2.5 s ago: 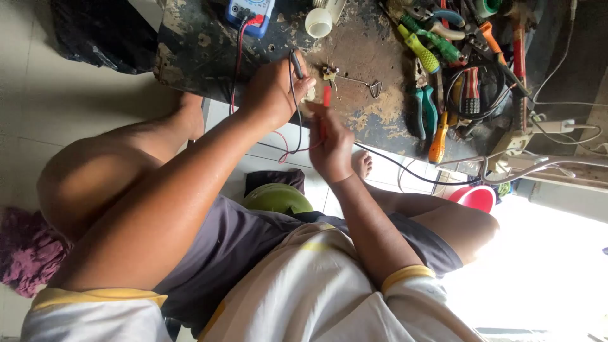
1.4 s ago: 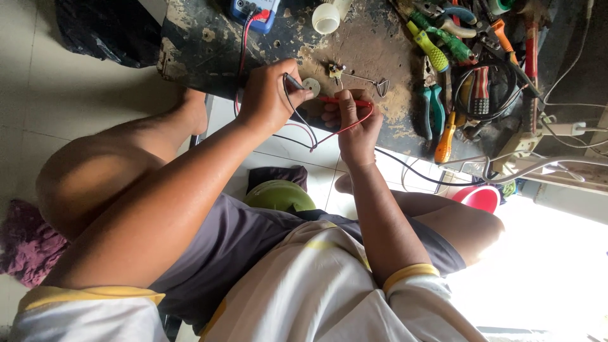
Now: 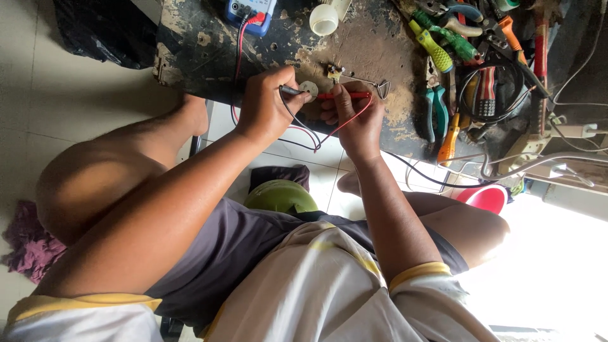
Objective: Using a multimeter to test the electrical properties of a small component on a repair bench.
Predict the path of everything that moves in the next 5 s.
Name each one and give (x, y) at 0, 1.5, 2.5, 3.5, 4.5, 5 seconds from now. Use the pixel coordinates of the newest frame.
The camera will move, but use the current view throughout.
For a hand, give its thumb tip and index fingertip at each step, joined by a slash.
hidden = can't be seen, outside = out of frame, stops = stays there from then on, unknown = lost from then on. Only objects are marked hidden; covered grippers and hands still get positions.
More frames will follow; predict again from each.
black multimeter probe: (291, 90) (293, 92) (277, 83) (289, 88) (288, 90) (295, 87)
red multimeter probe: (342, 95) (342, 95) (344, 105) (328, 114) (334, 116) (335, 118)
left hand: (308, 95)/(293, 94) (308, 95)/(292, 95) (296, 87)/(283, 87) (295, 94)/(293, 91) (298, 94)/(292, 92) (308, 91)/(298, 86)
right hand: (335, 86)/(332, 95) (334, 86)/(332, 95) (337, 96)/(337, 104) (318, 108)/(317, 104) (324, 110)/(323, 107) (323, 111)/(322, 109)

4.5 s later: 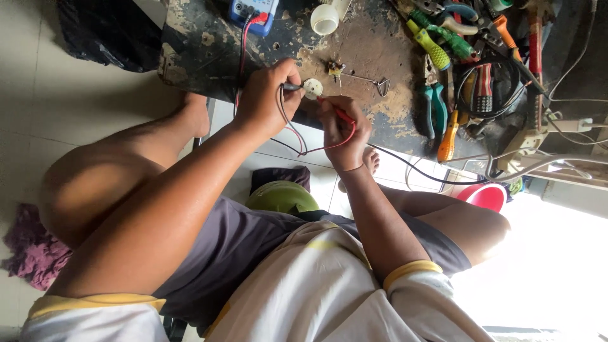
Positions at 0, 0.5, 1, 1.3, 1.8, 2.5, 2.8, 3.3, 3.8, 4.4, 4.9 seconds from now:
black multimeter probe: (292, 86) (298, 84) (296, 87) (294, 87) (292, 87) (294, 95) (295, 95) (292, 96) (288, 95) (291, 99) (292, 99)
red multimeter probe: (337, 111) (338, 113) (342, 105) (343, 97) (343, 95) (345, 92) stops
left hand: (301, 90)/(295, 89) (310, 88)/(301, 83) (309, 94)/(302, 91) (304, 94)/(300, 91) (307, 93)/(300, 90) (307, 95)/(299, 99) (307, 96)/(298, 100) (306, 95)/(297, 98) (302, 95)/(295, 96) (304, 97)/(296, 100) (305, 98)/(296, 102)
right hand: (327, 105)/(326, 103) (326, 107)/(324, 105) (333, 99)/(331, 101) (332, 89)/(331, 95) (331, 87)/(330, 95) (328, 85)/(328, 90) (331, 84)/(331, 88) stops

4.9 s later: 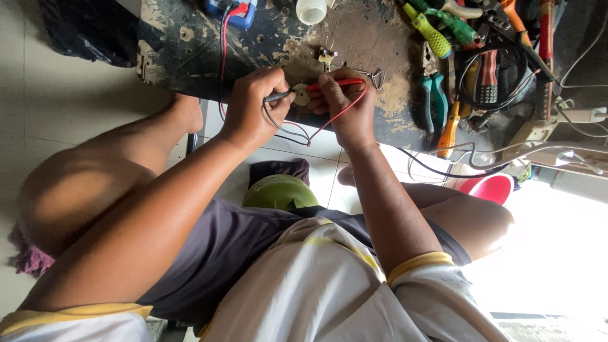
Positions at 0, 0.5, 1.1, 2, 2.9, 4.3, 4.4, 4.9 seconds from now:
black multimeter probe: (277, 96) (277, 95) (279, 94) (277, 93) (278, 91) (289, 83) (291, 83) (301, 74)
red multimeter probe: (335, 84) (333, 84) (331, 88) (330, 91) (332, 94) (323, 111) (321, 117) (296, 121)
left hand: (292, 94)/(281, 99) (291, 93)/(281, 98) (292, 92)/(283, 99) (290, 91)/(281, 99) (288, 92)/(277, 95) (287, 89)/(292, 85) (288, 91)/(292, 84) (284, 78)/(299, 83)
right hand: (321, 75)/(320, 82) (319, 76)/(319, 83) (319, 80)/(319, 82) (316, 85)/(316, 88) (319, 87)/(322, 91) (313, 105)/(311, 104) (309, 108)/(308, 105) (293, 113)/(290, 107)

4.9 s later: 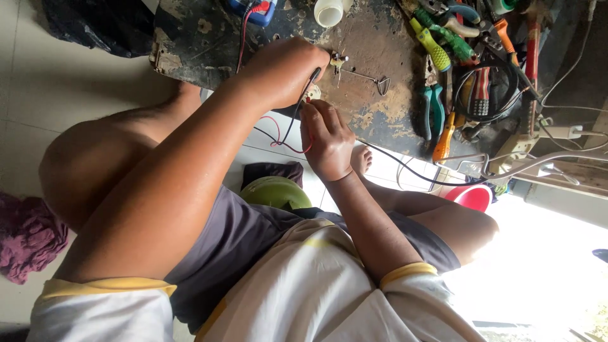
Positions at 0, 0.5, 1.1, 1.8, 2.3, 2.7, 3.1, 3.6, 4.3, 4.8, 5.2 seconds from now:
black multimeter probe: (314, 75) (329, 67) (343, 67) (346, 67) (341, 66) (327, 63) (300, 71) (304, 78) (307, 81) stops
red multimeter probe: (310, 119) (301, 124) (296, 125) (285, 126) (286, 124) (308, 130) (332, 120) stops
left hand: (298, 78)/(312, 84) (297, 70)/(310, 77) (314, 77)/(319, 78) (318, 78)/(319, 77) (311, 78)/(318, 76) (311, 75)/(318, 76) (302, 86)/(300, 86) stops
right hand: (307, 111)/(304, 106) (310, 113)/(302, 111) (310, 118)/(306, 117) (298, 113)/(300, 114) (297, 110)/(298, 113) (310, 117)/(304, 114) (322, 115)/(320, 112) stops

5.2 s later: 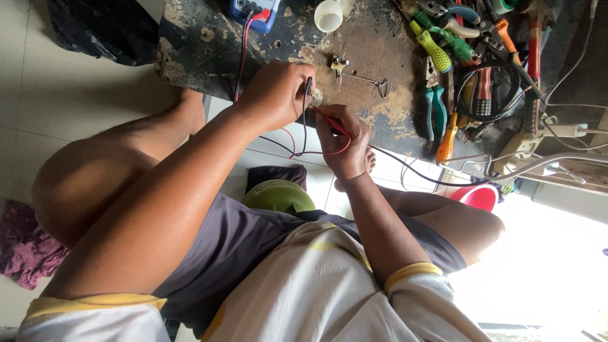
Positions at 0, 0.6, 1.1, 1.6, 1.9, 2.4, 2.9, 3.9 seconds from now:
black multimeter probe: (309, 86) (303, 99) (300, 135) (295, 133) (296, 134) (295, 132) stops
red multimeter probe: (333, 122) (341, 122) (346, 115) (349, 108) (347, 96) (338, 72) (330, 71) (330, 69)
left hand: (303, 95)/(305, 96) (305, 105)/(304, 100) (299, 117)/(309, 115) (301, 118)/(303, 119) (303, 115)/(304, 117) stops
right hand: (320, 117)/(321, 113) (321, 116)/(324, 109) (327, 113)/(331, 106) (327, 106)/(329, 100) (328, 93)/(329, 91) (314, 82)/(315, 88) (314, 80)/(313, 77) (315, 81)/(321, 92)

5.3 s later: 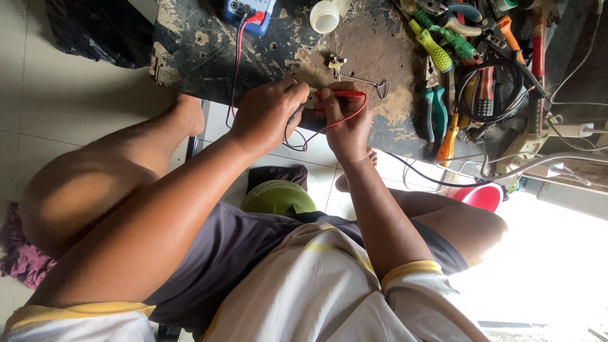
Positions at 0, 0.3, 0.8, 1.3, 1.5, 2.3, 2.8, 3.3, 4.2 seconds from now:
black multimeter probe: (295, 114) (295, 113) (297, 110) (297, 109) (296, 103) (320, 67) (327, 70) stops
red multimeter probe: (342, 94) (341, 93) (343, 92) (342, 92) (342, 95) (313, 133) (303, 138) (292, 137) (287, 138)
left hand: (299, 107)/(301, 107) (299, 106)/(301, 106) (301, 106)/(304, 106) (301, 104)/(302, 105) (300, 101)/(300, 104) (296, 79)/(307, 86) (297, 81)/(311, 81) (300, 83)/(314, 76) (296, 86)/(312, 78)
right hand: (323, 90)/(324, 88) (325, 88)/(324, 86) (323, 88)/(323, 88) (325, 88)/(325, 87) (324, 90)/(324, 88) (307, 118)/(306, 111) (311, 119)/(301, 104) (302, 119)/(297, 115) (301, 129)/(294, 117)

